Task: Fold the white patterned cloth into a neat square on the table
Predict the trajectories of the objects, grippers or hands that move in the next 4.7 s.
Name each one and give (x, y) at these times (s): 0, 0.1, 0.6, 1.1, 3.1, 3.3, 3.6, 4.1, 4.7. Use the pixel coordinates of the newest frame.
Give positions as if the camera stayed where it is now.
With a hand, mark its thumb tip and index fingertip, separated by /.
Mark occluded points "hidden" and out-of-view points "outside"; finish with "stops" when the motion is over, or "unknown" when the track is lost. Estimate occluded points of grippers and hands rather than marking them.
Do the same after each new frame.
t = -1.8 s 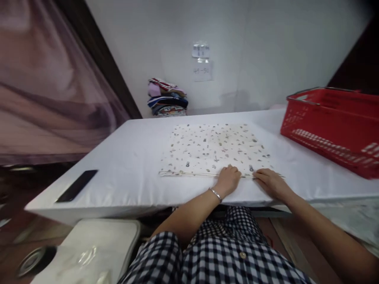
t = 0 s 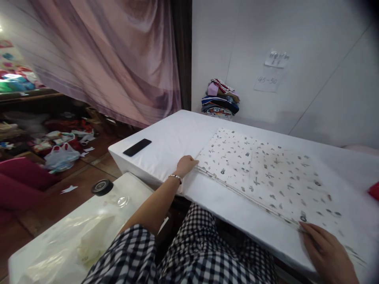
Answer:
white patterned cloth: (262, 168) (263, 168) (263, 168) (263, 169) (264, 170) (263, 170) (265, 171) (260, 171) (253, 165)
left hand: (197, 162)/(194, 165) (197, 162)/(194, 165) (197, 166)/(193, 168) (197, 167)/(193, 169) (200, 168)/(198, 168) (199, 168)/(195, 169) (199, 169)/(196, 169) (191, 163)/(191, 162) (187, 162)/(188, 159)
right hand: (305, 236)/(299, 225) (305, 236)/(299, 225) (305, 236)/(300, 225) (305, 236)/(300, 225) (305, 235)/(300, 225) (306, 234)/(300, 224) (305, 233)/(298, 222) (299, 232)/(291, 221) (297, 226)/(287, 222)

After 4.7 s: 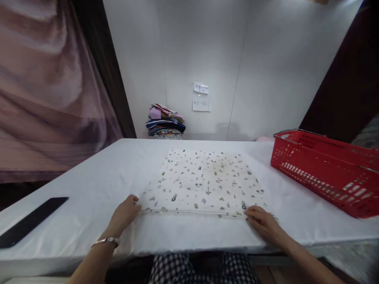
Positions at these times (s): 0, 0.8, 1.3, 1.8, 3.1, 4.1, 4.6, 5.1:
left hand: (137, 206)/(138, 201) (158, 193)/(160, 181) unknown
right hand: (249, 217)/(243, 218) (243, 193)/(241, 184) (247, 189)/(248, 182) (243, 179)/(245, 174) (214, 167)/(216, 160) (204, 159)/(206, 156) (212, 193)/(209, 183) (212, 204)/(208, 202)

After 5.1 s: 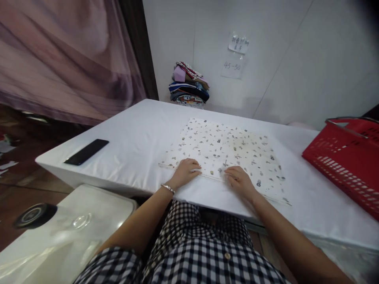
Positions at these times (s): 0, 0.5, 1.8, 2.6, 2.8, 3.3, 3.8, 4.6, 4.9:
left hand: (202, 172)/(201, 171) (203, 174)/(203, 173) (203, 173)/(204, 174) (215, 177)/(214, 180) (215, 178)/(215, 180) (215, 177)/(215, 179) (212, 177)/(213, 177) (216, 180)/(215, 183) (215, 180)/(215, 180)
right hand: (226, 174)/(223, 172) (225, 179)/(221, 179) (223, 180)/(221, 181) (224, 179)/(221, 180) (224, 180)/(219, 179) (222, 181)/(220, 179) (223, 180)/(220, 180) (222, 180)/(220, 180) (220, 183)/(219, 180)

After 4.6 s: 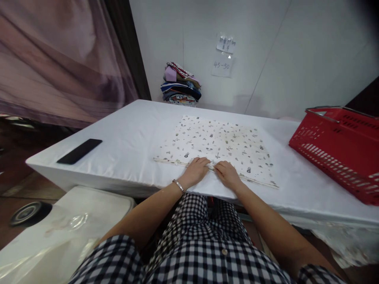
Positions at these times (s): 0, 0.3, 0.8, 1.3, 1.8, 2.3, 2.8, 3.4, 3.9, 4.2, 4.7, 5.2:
left hand: (208, 169)/(208, 172) (208, 169)/(208, 170) (211, 168)/(212, 168) stops
right hand: (215, 169)/(213, 170) (212, 172)/(212, 170) (216, 171)/(215, 169) (244, 176)/(240, 174) (244, 175)/(240, 174) (243, 176)/(239, 175) (244, 173)/(240, 173) (242, 176)/(238, 176) (245, 175)/(241, 177) (243, 178)/(240, 178) (244, 178)/(240, 177) (284, 185)/(277, 181)

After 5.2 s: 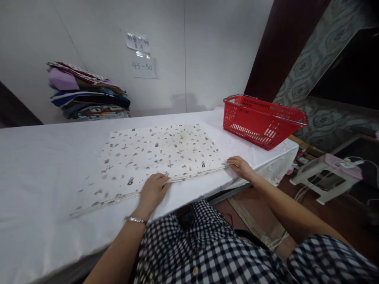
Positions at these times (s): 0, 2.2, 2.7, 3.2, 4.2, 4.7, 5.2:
white patterned cloth: (159, 155) (172, 158) (172, 156) (161, 159) (159, 155) stops
left hand: (169, 182)/(171, 181) (126, 199)/(131, 196) (80, 217)/(96, 209) (68, 208)/(79, 201) (99, 178)/(103, 178) (91, 175)/(98, 181) (93, 174)/(95, 174)

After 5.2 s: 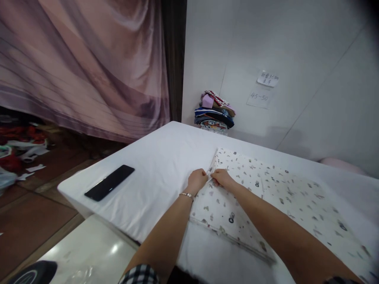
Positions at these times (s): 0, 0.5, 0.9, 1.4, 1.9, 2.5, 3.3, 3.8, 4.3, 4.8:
left hand: (206, 177)/(206, 177) (208, 175)/(209, 176) (208, 175)/(209, 176) (209, 175)/(212, 178) (210, 178)/(208, 177) (208, 175)/(209, 169) (212, 174)/(214, 167) (209, 177)/(209, 176) (209, 175)/(210, 177) (214, 172)/(213, 174)

